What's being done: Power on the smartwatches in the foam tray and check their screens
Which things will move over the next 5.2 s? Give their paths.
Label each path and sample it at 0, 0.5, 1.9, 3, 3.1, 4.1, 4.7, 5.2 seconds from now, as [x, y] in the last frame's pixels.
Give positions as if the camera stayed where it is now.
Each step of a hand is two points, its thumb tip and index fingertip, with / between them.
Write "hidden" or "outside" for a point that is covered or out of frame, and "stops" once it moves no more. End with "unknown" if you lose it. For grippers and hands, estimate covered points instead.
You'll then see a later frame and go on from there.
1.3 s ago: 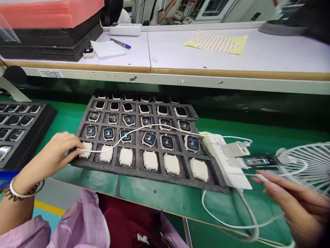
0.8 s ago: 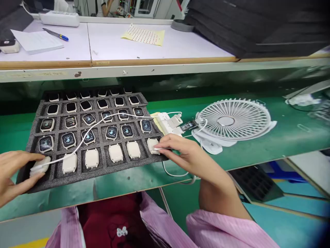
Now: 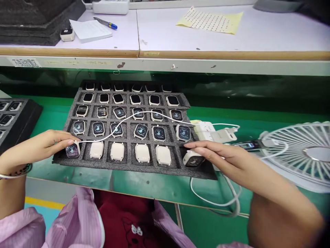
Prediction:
white magnetic charging cable: [129, 117] [128, 117] [137, 107] [141, 106] [141, 105] stops
white magnetic charging cable: [211, 203] [210, 202] [212, 194] [212, 200] [212, 200] [276, 195] [193, 191] [192, 190]
cream smartwatch 5: [163, 155] [163, 155] [164, 149] [166, 158] [165, 157] hidden hidden hidden
left hand: [75, 142]/[80, 144] [76, 142]/[77, 143] [103, 145]/[101, 148] [118, 155]/[119, 149] [120, 150]/[118, 145] [121, 144]/[118, 151] [122, 145]/[120, 151] [122, 145]/[123, 148]
right hand: [195, 149]/[183, 147] [193, 150]/[183, 151] [172, 151]/[165, 145] [169, 149]/[159, 152] [169, 148]/[159, 152] [146, 159]/[138, 152] [143, 150]/[133, 153] [145, 143]/[136, 143]

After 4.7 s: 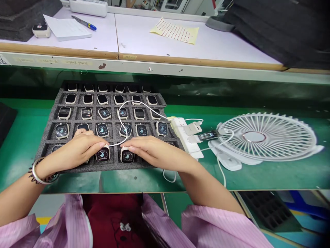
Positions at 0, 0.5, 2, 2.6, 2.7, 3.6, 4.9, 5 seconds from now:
white magnetic charging cable: [123, 105] [123, 103] [130, 99] [131, 99] stops
white magnetic charging cable: [170, 180] [169, 179] [195, 189] [194, 187] [194, 187] [232, 188] [231, 185] [232, 185]
cream smartwatch 5: hidden hidden [153, 161] [152, 163] [152, 161] [146, 153] stops
left hand: [107, 145]/[107, 152] [108, 146]/[109, 148] [151, 163]/[149, 158] [150, 163]/[149, 159] [152, 162]/[149, 158] [136, 147]/[143, 147] [137, 151]/[148, 145] [138, 151]/[148, 145]
right hand: [127, 149]/[119, 152] [129, 142]/[122, 143] [171, 152]/[156, 149] [175, 157]/[170, 162] [174, 156]/[164, 158] [154, 144]/[150, 149] stops

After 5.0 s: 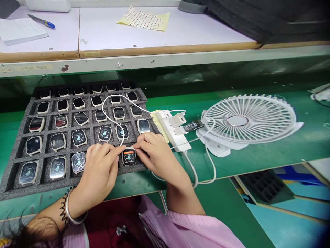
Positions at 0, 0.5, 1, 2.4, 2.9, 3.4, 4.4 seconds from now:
gray 30-slot foam tray: [87, 134] [87, 134] [87, 134] [87, 134] [95, 130] [75, 145] [61, 161]
white magnetic charging cable: [107, 99] [109, 137] [145, 150] hidden hidden hidden hidden
white magnetic charging cable: [209, 182] [248, 208] hidden hidden hidden hidden hidden
left hand: [115, 157]/[126, 148] [145, 210]/[155, 223] [116, 195]/[125, 191] [112, 194]/[116, 188] [105, 181]/[98, 184] [28, 171]/[50, 162] [11, 226]/[9, 214]
right hand: [135, 146]/[133, 150] [174, 200]/[165, 203] unknown

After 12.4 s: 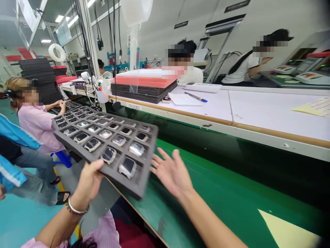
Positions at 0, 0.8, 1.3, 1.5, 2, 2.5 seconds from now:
dark 20-slot foam tray: [107, 141] [190, 217] [184, 206] [174, 200] [180, 187] [180, 187]
left hand: [103, 159]/[101, 151] outside/[177, 246] [166, 142]/[168, 144] [165, 145]/[166, 148] [163, 152]/[170, 148] [162, 153]/[164, 145]
right hand: [171, 148]/[155, 146] [261, 221]/[256, 212] [213, 177]/[206, 170] [193, 158]/[194, 163] [199, 163]/[198, 168] [170, 162]/[174, 159]

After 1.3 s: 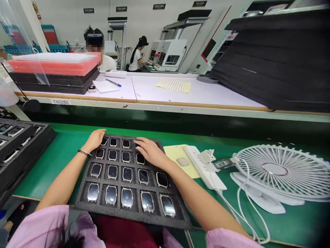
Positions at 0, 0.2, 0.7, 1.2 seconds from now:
dark 20-slot foam tray: [129, 179] [123, 178] [124, 164] [124, 164]
left hand: [104, 132]/[107, 133] [105, 135]/[107, 136] [105, 142]/[109, 135] [105, 144]/[105, 135]
right hand: [137, 145]/[133, 141] [125, 137]/[127, 139] [129, 138]/[130, 141] [113, 148]/[114, 144]

